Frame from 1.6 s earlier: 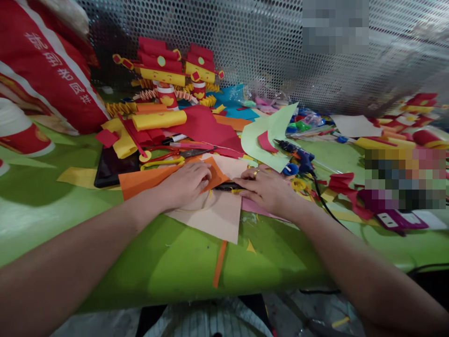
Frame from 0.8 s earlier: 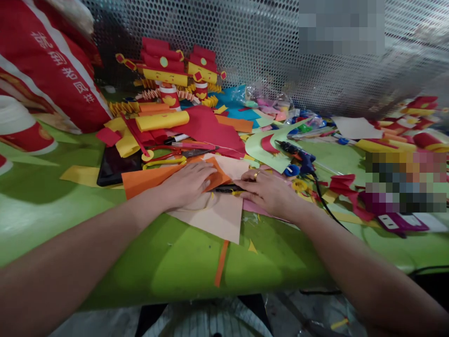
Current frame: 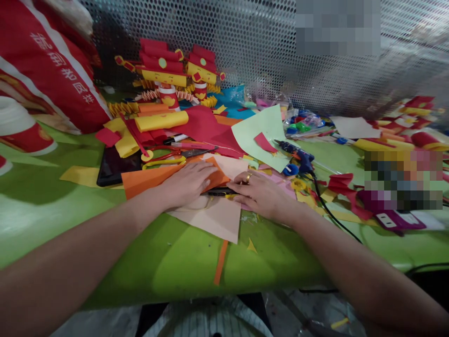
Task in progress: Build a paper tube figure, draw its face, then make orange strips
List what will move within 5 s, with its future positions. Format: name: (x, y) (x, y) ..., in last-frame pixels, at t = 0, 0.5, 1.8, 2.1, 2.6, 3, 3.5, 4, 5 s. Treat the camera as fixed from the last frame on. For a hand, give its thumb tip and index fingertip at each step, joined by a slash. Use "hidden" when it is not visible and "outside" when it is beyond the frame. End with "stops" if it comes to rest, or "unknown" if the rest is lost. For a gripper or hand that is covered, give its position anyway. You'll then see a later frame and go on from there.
orange paper sheet: (175, 175) (189, 182) (197, 167) (197, 166) (197, 166) (197, 166) (197, 167) (198, 167) (205, 168)
yellow and black utility knife: (229, 193) (231, 190) (238, 181) (238, 183) (236, 184) (236, 185) (234, 187) (233, 189) (236, 183)
left hand: (209, 181)/(215, 172) (194, 181)/(205, 182) (206, 184)/(218, 178) (206, 184)/(217, 177) (207, 185)/(218, 178) (207, 185)/(218, 178) (204, 186)/(218, 178) (207, 185)/(219, 178) (185, 205)/(202, 185)
right hand: (231, 197)/(225, 190) (234, 193)/(228, 188) (241, 184)/(235, 176) (241, 185)/(233, 178) (239, 187)/(232, 180) (239, 188)/(231, 181) (236, 190)/(226, 182) (236, 191)/(225, 183) (239, 184)/(231, 177)

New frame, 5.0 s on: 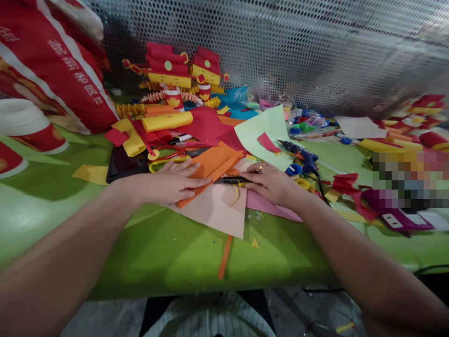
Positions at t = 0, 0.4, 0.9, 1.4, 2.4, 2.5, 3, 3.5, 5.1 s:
yellow and black utility knife: (239, 182) (238, 182) (236, 185) (234, 186) (234, 185) (232, 187) (228, 188) (226, 188) (232, 186)
left hand: (189, 202)/(206, 183) (189, 197)/(205, 183) (189, 197)/(205, 183) (187, 199)/(203, 183) (185, 200)/(196, 185) (186, 199)/(197, 185) (188, 200)/(200, 186) (184, 198)/(199, 189) (197, 189)/(212, 181)
right hand: (242, 183)/(235, 176) (240, 184)/(231, 178) (238, 185)/(227, 177) (237, 187)/(226, 177) (234, 188)/(226, 177) (232, 190)/(224, 178) (228, 191)/(220, 180) (227, 190)/(220, 183) (234, 188)/(226, 179)

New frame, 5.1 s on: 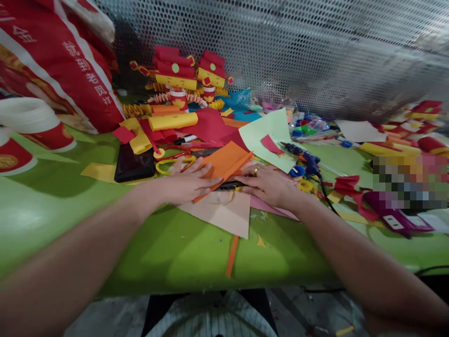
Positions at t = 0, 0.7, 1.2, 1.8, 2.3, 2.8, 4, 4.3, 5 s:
yellow and black utility knife: (237, 186) (235, 190) (233, 191) (228, 193) (227, 195) (247, 195) (259, 191) (269, 178) hidden
long folded orange paper strip: hidden hidden hidden hidden hidden (227, 171) (199, 135) (193, 139) (191, 145)
left hand: (202, 188)/(216, 181) (193, 196)/(209, 188) (194, 196)/(210, 187) (194, 197)/(209, 189) (194, 197)/(209, 187) (218, 193)/(208, 184) (178, 149)/(178, 153) (174, 150)/(173, 152) (217, 186)/(210, 180)
right hand: (239, 188)/(231, 179) (238, 191)/(227, 181) (236, 194)/(225, 185) (232, 197)/(221, 189) (231, 198)/(221, 190) (255, 196)/(243, 192) (253, 199)/(252, 192) (260, 184)/(261, 180) (253, 172)/(240, 171)

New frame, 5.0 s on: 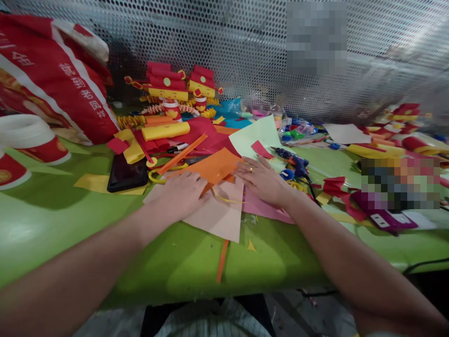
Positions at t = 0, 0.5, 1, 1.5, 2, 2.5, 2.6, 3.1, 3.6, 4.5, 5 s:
orange paper sheet: (208, 170) (208, 173) (218, 166) stops
long folded orange paper strip: (182, 154) (187, 150) (190, 138) (243, 167) (242, 166) (240, 170) (238, 173) (237, 176) (236, 176) (234, 182) (231, 187)
left hand: (208, 193)/(203, 187) (188, 165)/(184, 164) (174, 153)/(173, 158) (209, 177)/(208, 181) (216, 180)/(219, 167) (217, 182)/(219, 163) (217, 184)/(219, 166) (216, 184)/(219, 167) (214, 180)/(218, 164) (214, 183)/(224, 177) (218, 195)/(224, 184)
right hand: (243, 178)/(232, 177) (242, 180)/(232, 179) (242, 178)/(232, 176) (250, 165)/(248, 168) (246, 164)/(273, 140) (242, 173)/(233, 172) (237, 176)/(229, 174) (234, 179)/(232, 178) (238, 176)/(237, 183) (237, 182)/(230, 184) (236, 180)/(236, 184)

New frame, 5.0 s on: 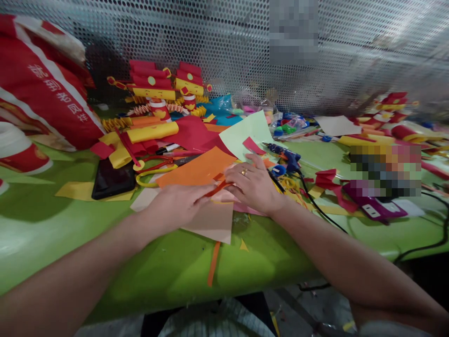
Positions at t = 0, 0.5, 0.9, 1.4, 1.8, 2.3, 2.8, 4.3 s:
orange paper sheet: (199, 171) (199, 171) (196, 176) (205, 165) (192, 153) (202, 181) stops
long folded orange paper strip: (219, 188) (209, 169) (167, 149) (160, 150) stops
left hand: (208, 197)/(214, 185) (185, 176)/(189, 176) (157, 158)/(161, 154) (194, 180)/(199, 169) (169, 166)/(178, 158) (189, 194)/(194, 189) (176, 193)/(188, 190) (191, 190)/(181, 199)
right hand: (226, 180)/(226, 184) (226, 173)/(229, 163) (221, 184)/(217, 180) (220, 184)/(217, 177) (208, 243)/(190, 214) (246, 168)/(238, 162) (230, 200)/(222, 200) (225, 190)/(232, 197)

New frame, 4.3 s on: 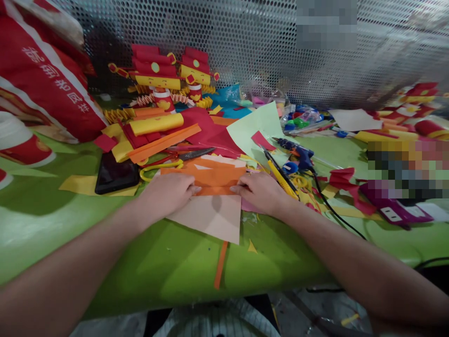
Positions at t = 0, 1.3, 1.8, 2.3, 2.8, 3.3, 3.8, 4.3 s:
left hand: (196, 187)/(186, 195) (196, 189)/(185, 196) (196, 189)/(184, 195) (182, 186)/(169, 191) (226, 226)/(219, 198) (218, 233)/(197, 196) (198, 209)/(188, 212) (201, 197)/(196, 196)
right hand: (232, 186)/(238, 194) (231, 185)/(240, 190) (228, 188)/(223, 186) (231, 202)/(217, 192) (232, 204)/(219, 196) (242, 201)/(226, 191) (251, 187)/(242, 180) (238, 193)/(230, 192)

